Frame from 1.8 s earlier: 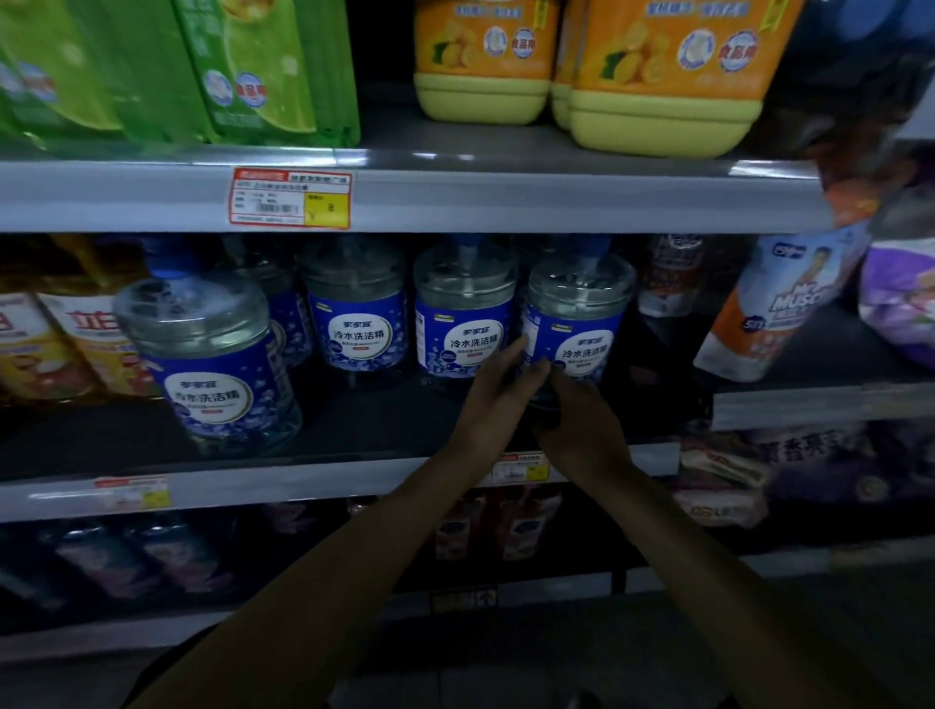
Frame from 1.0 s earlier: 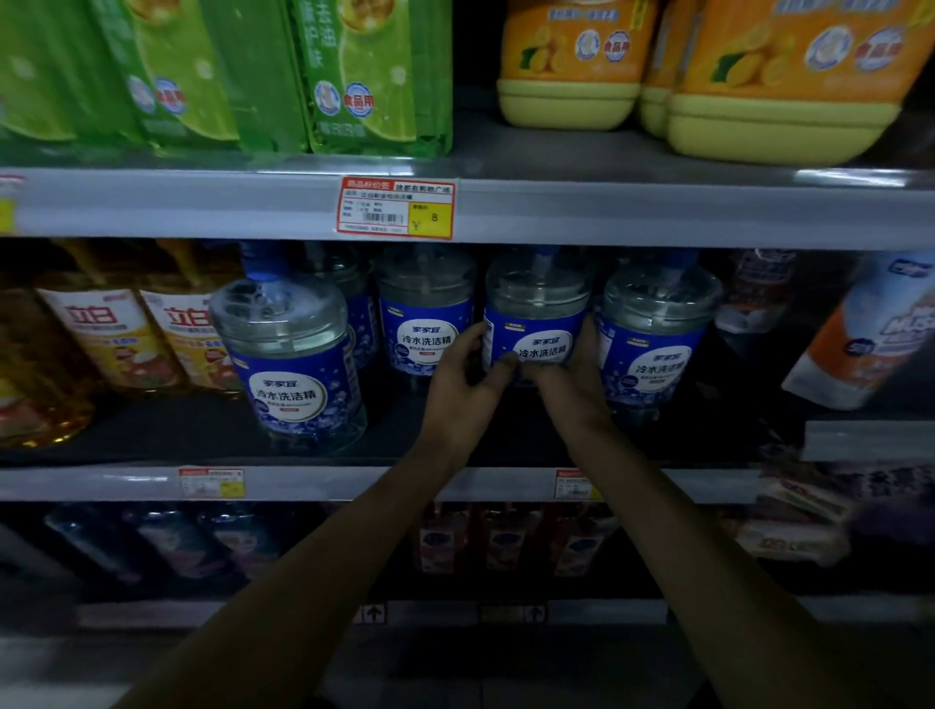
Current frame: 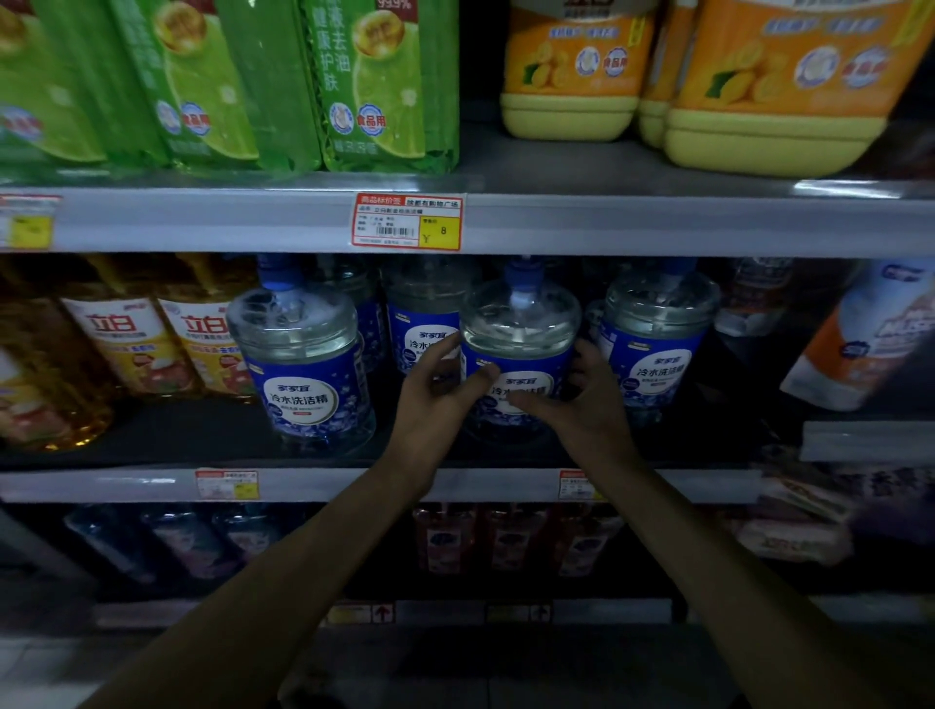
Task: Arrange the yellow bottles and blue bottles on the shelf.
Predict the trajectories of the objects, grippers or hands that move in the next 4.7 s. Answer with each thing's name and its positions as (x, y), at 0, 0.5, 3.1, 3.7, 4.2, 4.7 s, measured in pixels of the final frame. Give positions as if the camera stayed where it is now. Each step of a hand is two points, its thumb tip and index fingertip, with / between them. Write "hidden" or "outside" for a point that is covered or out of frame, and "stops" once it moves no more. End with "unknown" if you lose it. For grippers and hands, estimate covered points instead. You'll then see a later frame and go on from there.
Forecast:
clear pump bottle with blue label: (519, 358) (544, 371) hidden hidden (679, 406) (656, 403)
clear pump bottle with blue label: hidden (529, 288) (528, 298) (529, 296) (547, 302) (547, 302)
left hand: (493, 365)/(470, 329) (510, 415)/(480, 363) (547, 328)/(490, 320) (550, 327)/(493, 322) (568, 372)/(564, 345) (617, 442)/(592, 365)
right hand: (512, 400)/(551, 340) (521, 432)/(563, 350) unknown

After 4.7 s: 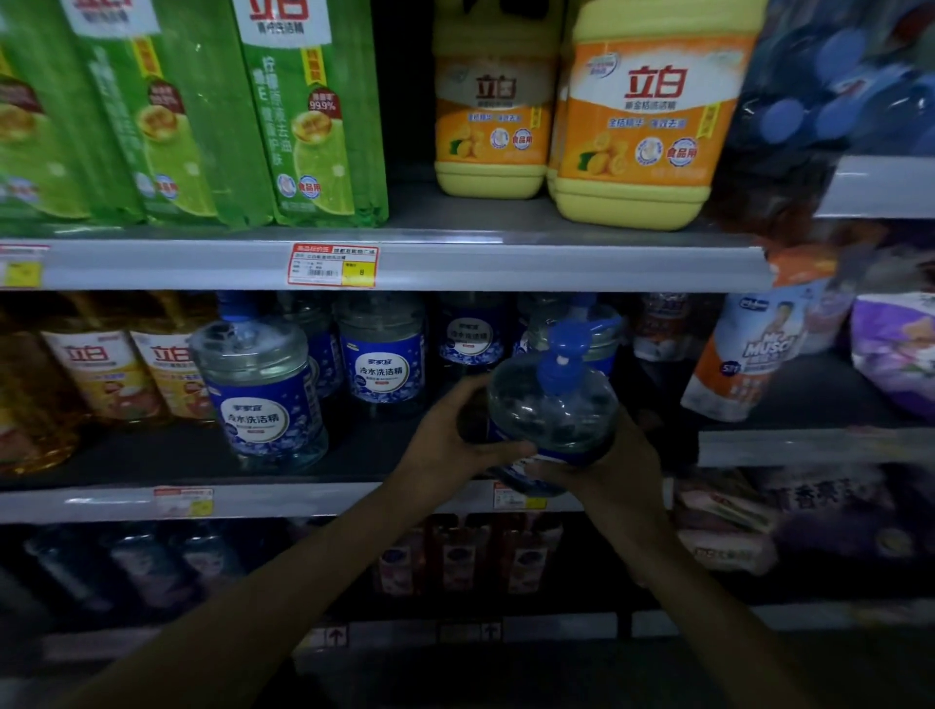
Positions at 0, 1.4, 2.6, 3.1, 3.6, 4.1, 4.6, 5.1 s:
clear pump bottle with blue label: (552, 412) (471, 377) (468, 350) stops
clear pump bottle with blue label: (573, 330) (573, 330) (573, 330) (573, 330) (573, 330) (573, 330) (573, 359) (574, 373)
left hand: (524, 448)/(505, 383) (454, 398)/(437, 357) (453, 404)/(445, 381) (457, 404)/(443, 377) (454, 433)/(444, 384) (542, 426)/(519, 368) (572, 390)/(534, 353) (570, 398)/(531, 366)
right hand: (519, 466)/(573, 396) (465, 411)/(501, 366) (467, 433)/(480, 380) (469, 434)/(491, 375) (476, 439)/(499, 391) (567, 432)/(605, 394) (574, 416)/(588, 363) (569, 419)/(611, 381)

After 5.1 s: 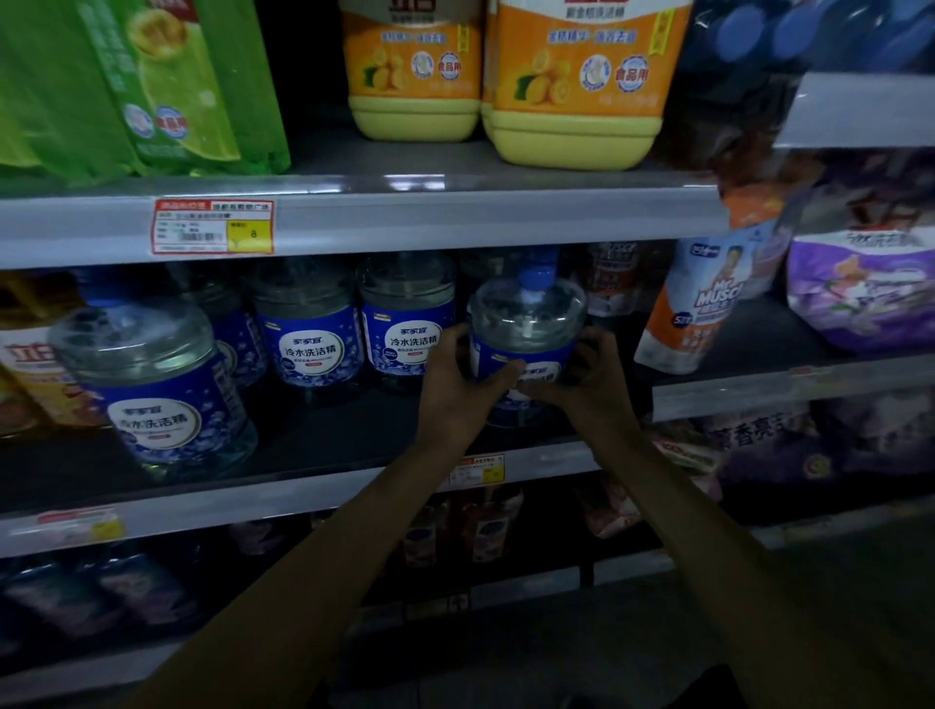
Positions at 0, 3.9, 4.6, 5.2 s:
clear pump bottle with blue label: (524, 341) (625, 377) (540, 381) (523, 347)
left hand: (522, 364)/(479, 332) (550, 375)/(539, 339) (534, 417)/(522, 355) (513, 383)/(489, 322)
right hand: (523, 386)/(564, 342) (588, 416)/(647, 345) (543, 429)/(564, 351) (512, 377)/(556, 323)

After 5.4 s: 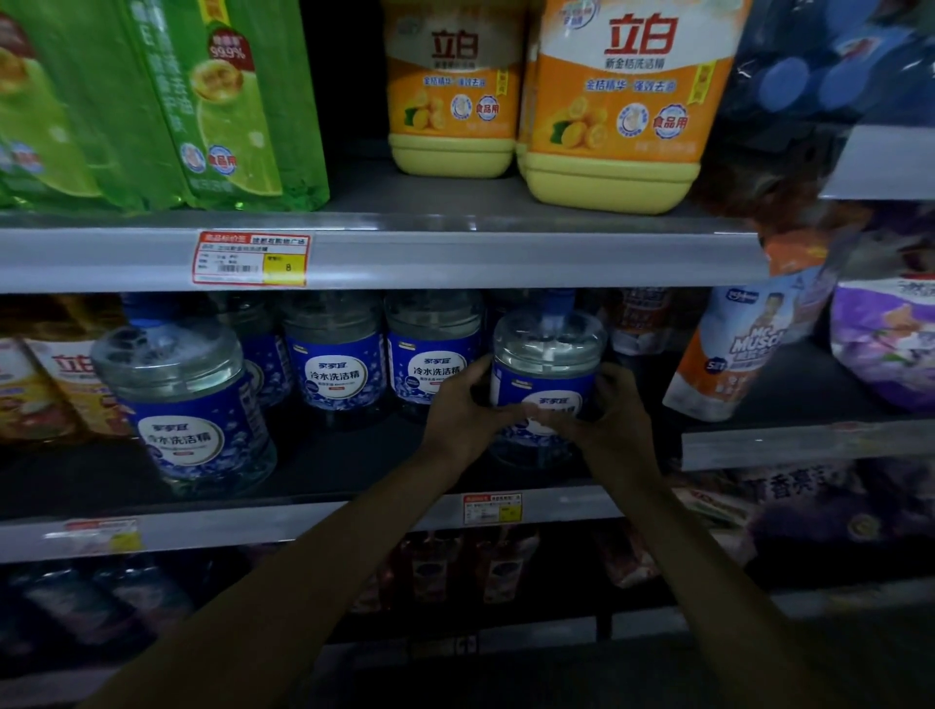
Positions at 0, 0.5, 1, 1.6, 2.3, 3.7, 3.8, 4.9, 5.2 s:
clear pump bottle with blue label: (544, 382) (544, 384) (539, 360) (533, 349) (529, 353) (529, 353) (529, 353) (529, 353) hidden
left hand: (532, 409)/(509, 356) (531, 412)/(507, 404) (528, 414)/(507, 382) (521, 403)/(508, 365) (469, 448)/(457, 387) (173, 440)/(139, 389) (175, 439)/(140, 390) outside outside
right hand: (539, 414)/(583, 371) (546, 436)/(556, 415) (541, 438)/(558, 385) (532, 441)/(551, 370) (502, 450)/(537, 387) (191, 489)/(241, 412) (188, 478)/(244, 411) (12, 559)/(46, 477) outside

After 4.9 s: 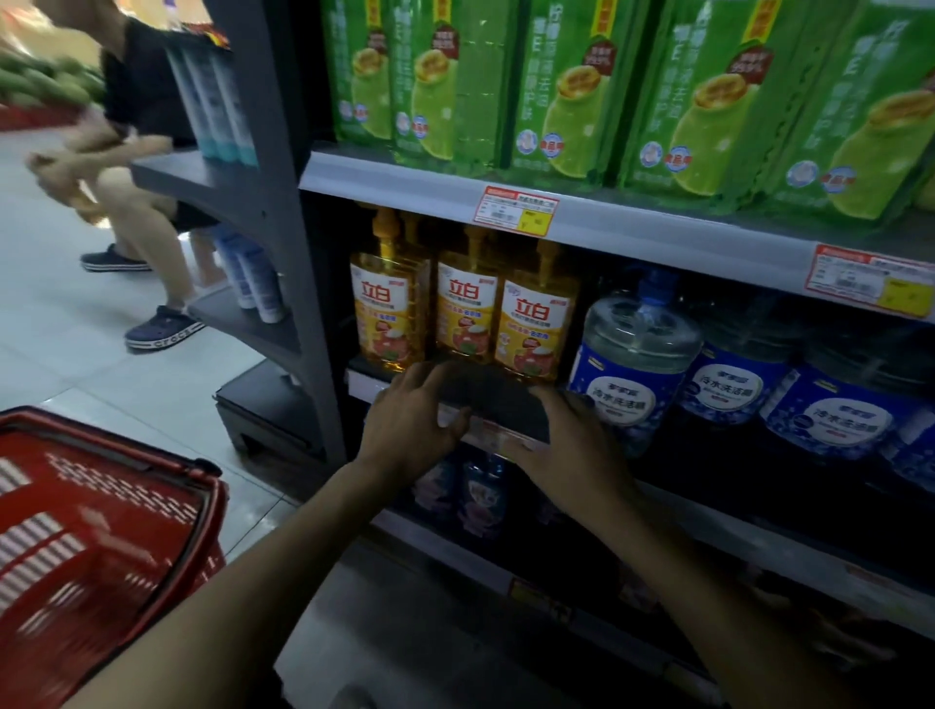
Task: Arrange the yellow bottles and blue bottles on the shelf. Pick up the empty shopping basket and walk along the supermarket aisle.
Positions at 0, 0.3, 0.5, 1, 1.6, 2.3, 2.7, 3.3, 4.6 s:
red plastic shopping basket: (91, 548) (91, 548) (91, 548) (91, 548) (91, 548) (91, 548) (91, 548) (91, 548) (51, 589)
left hand: (469, 408)/(452, 359) (414, 368)/(376, 323) (414, 345)/(375, 303) (408, 347)/(368, 303) (474, 362)/(467, 329) (511, 353)/(504, 326) (513, 360)/(502, 330) (418, 422)/(419, 360) outside
right hand: (505, 440)/(525, 389) (444, 402)/(462, 353) (424, 389)/(441, 338) (387, 387)/(401, 324) (482, 379)/(549, 338) (499, 382)/(551, 335) (507, 388)/(552, 336) (448, 426)/(480, 353) (96, 500)/(110, 415)

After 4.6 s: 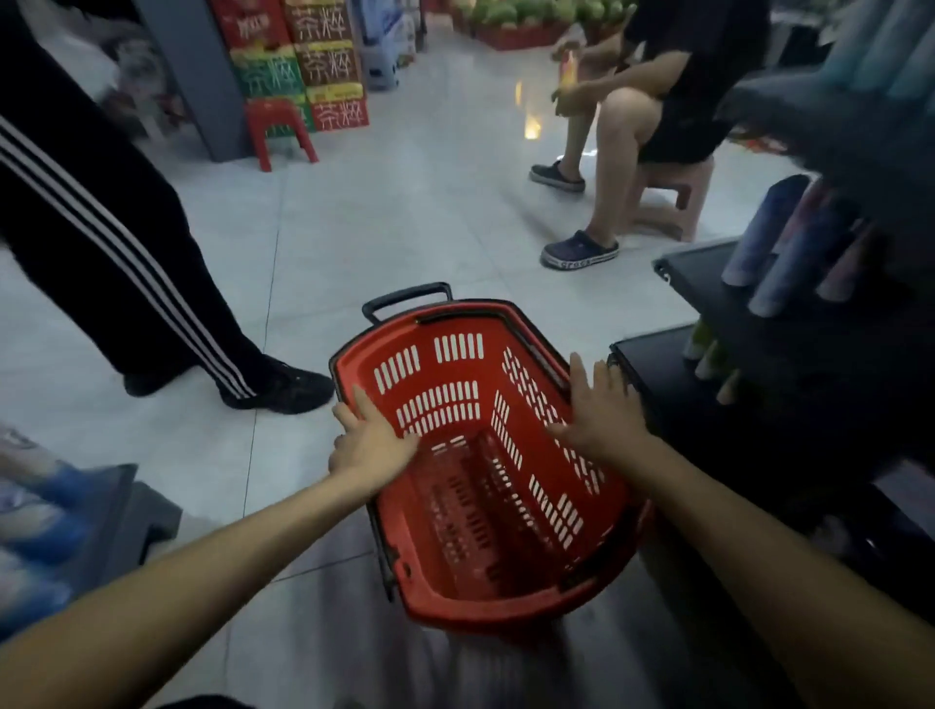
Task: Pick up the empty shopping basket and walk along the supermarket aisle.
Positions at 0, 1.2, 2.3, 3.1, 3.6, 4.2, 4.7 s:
red plastic shopping basket: (485, 468) outside outside outside outside outside outside
left hand: (415, 431)/(350, 381) outside outside outside outside outside outside
right hand: (546, 426)/(582, 354) outside outside outside outside outside outside

